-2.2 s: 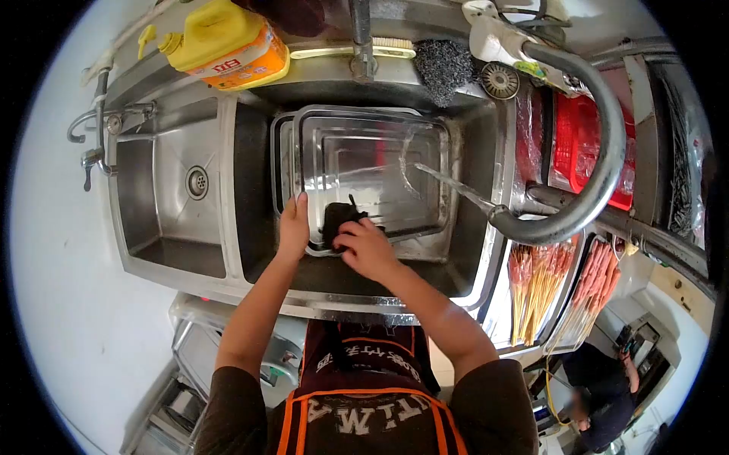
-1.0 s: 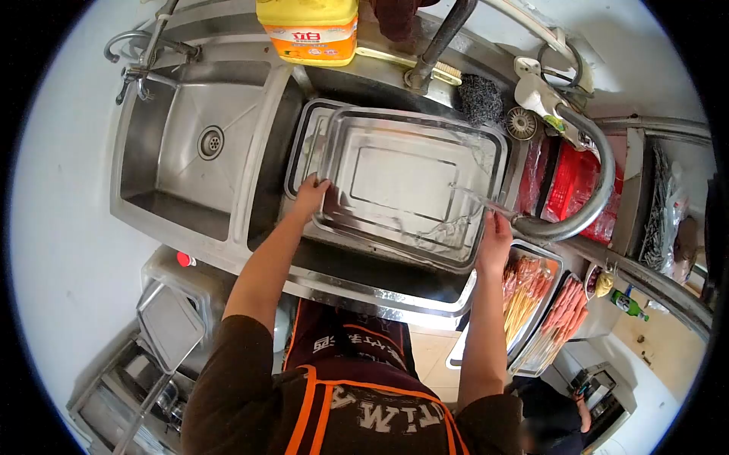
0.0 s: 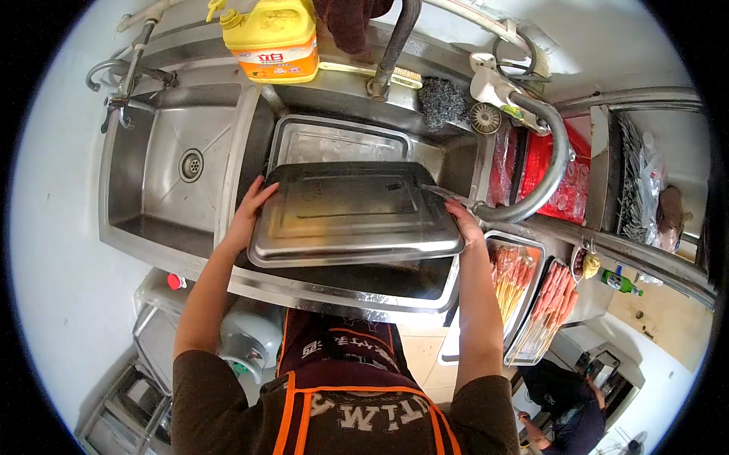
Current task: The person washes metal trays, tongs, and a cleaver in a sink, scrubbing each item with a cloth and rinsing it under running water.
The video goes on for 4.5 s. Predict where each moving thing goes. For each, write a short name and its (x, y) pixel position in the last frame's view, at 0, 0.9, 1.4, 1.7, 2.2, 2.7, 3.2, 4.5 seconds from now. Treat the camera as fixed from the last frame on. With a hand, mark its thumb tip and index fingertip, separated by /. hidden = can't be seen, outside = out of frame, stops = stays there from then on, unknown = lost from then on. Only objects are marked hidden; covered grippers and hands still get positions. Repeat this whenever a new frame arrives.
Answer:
rectangular steel tray: (355, 213) (369, 200) (333, 194) (311, 195) (363, 194) (347, 198) (297, 188) (269, 430)
dark brown washcloth: hidden hidden (417, 233) (401, 225) (308, 147) (402, 210) (405, 235) (405, 235)
left hand: (269, 207)/(274, 182) (284, 178)/(296, 181) (260, 178)/(272, 190) (259, 179)/(266, 193) (296, 181)/(297, 193) (290, 181)/(291, 199) (203, 176)/(216, 189) (257, 389)/(235, 391)
right hand: (447, 201)/(440, 194) (452, 229)/(451, 218) (421, 223)/(434, 208) (408, 226)/(422, 216) (320, 159)/(327, 133) (411, 214)/(415, 209) (511, 188)/(525, 177) (356, 310)/(353, 308)

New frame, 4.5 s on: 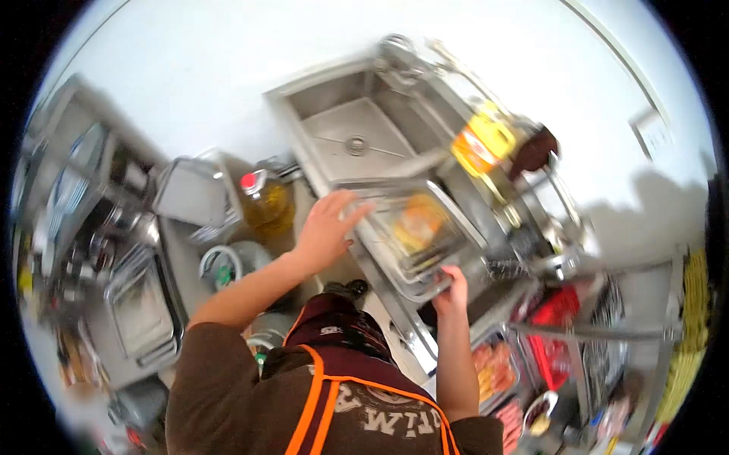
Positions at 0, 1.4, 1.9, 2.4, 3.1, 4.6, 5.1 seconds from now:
rectangular steel tray: (410, 233) (134, 312) (153, 300) (153, 300) hidden hidden hidden
rectangular steel tray: (497, 216) (497, 216) (497, 216) (443, 228) (453, 230) (472, 223) (471, 222)
dark brown washcloth: (426, 316) (426, 316) (426, 316) (427, 316) (441, 296) (429, 225) (459, 275)
left hand: (353, 244)/(360, 221) (150, 354)/(150, 351) (257, 226)/(257, 215) (390, 219)/(386, 209) (393, 221)/(389, 219) (405, 222)/(412, 214) (402, 222)/(409, 213)
right hand: (448, 266)/(445, 266) (378, 288)/(371, 285) (441, 291)/(442, 286) (432, 307)/(450, 294) (469, 281)/(472, 278) (436, 207)/(446, 202) (469, 255)/(477, 256)

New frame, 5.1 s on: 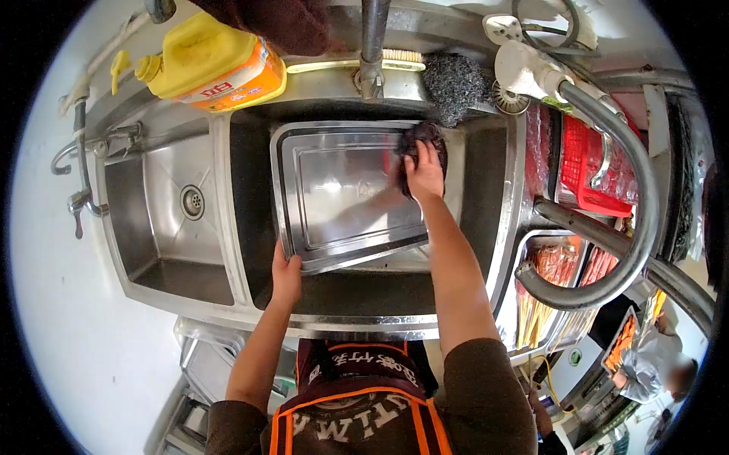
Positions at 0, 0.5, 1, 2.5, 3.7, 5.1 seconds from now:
rectangular steel tray: (351, 193) (364, 197) (367, 195) (359, 208) (367, 219) (421, 210)
dark brown washcloth: (420, 156) (383, 234) (363, 242) (403, 169) hidden hidden
chrome faucet lever: (604, 160) (604, 160) (604, 160) (604, 160) (615, 128) (633, 154)
left hand: (297, 259)/(289, 231) (298, 256)/(290, 228) (293, 248)/(286, 230) (286, 260)/(287, 248) (275, 277)/(276, 269) (313, 220)/(314, 218)
right hand: (405, 159)/(416, 143) (358, 250)/(371, 233) (344, 265)/(342, 246) (371, 170)/(372, 152) (615, 153)/(623, 127) (532, 239)/(540, 216)

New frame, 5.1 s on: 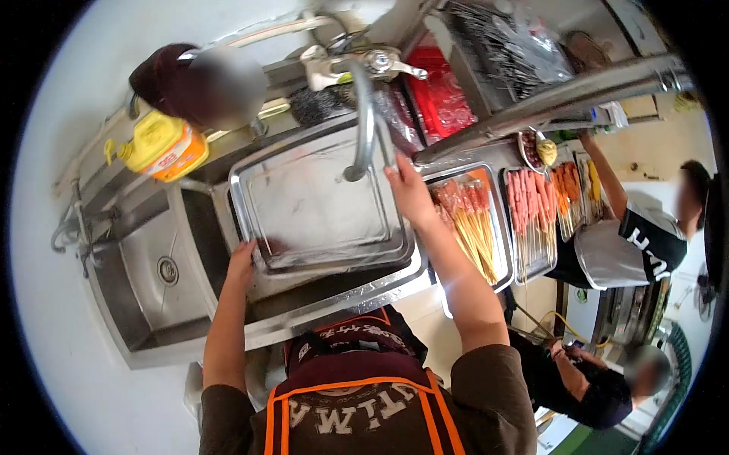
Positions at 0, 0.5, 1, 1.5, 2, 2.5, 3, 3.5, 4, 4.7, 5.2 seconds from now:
rectangular steel tray: (319, 199) (297, 212) (302, 218) (308, 224) (293, 201) (250, 225) (204, 262) (271, 274) (355, 331) (305, 315) (260, 282)
chrome faucet lever: (407, 68) (407, 68) (407, 68) (407, 68) (407, 68) (386, 58) (376, 53) (382, 58) (389, 64) stops
left hand: (252, 238)/(255, 241) (222, 223)/(228, 227) unknown
right hand: (387, 170)/(392, 155) (371, 199)/(370, 194) unknown

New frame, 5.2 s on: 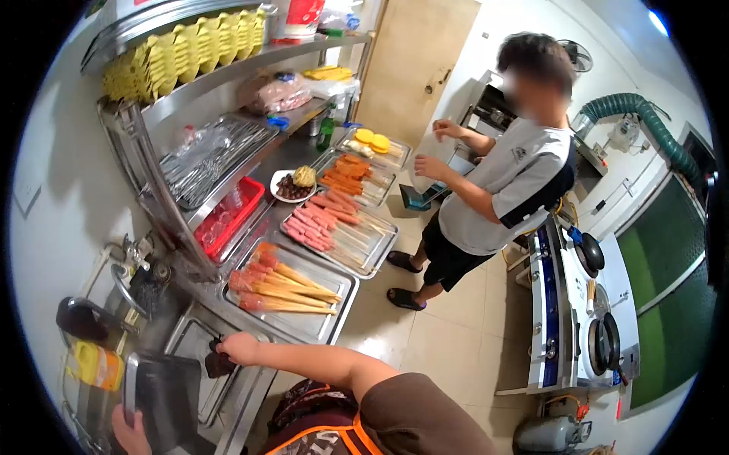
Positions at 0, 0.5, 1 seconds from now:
rectangular steel tray: (165, 404) (166, 406) outside
left hand: (129, 408)/(129, 406) (181, 437)/(176, 429) outside
right hand: (235, 359)/(228, 355) (195, 371)/(204, 381) (219, 439)/(203, 430)

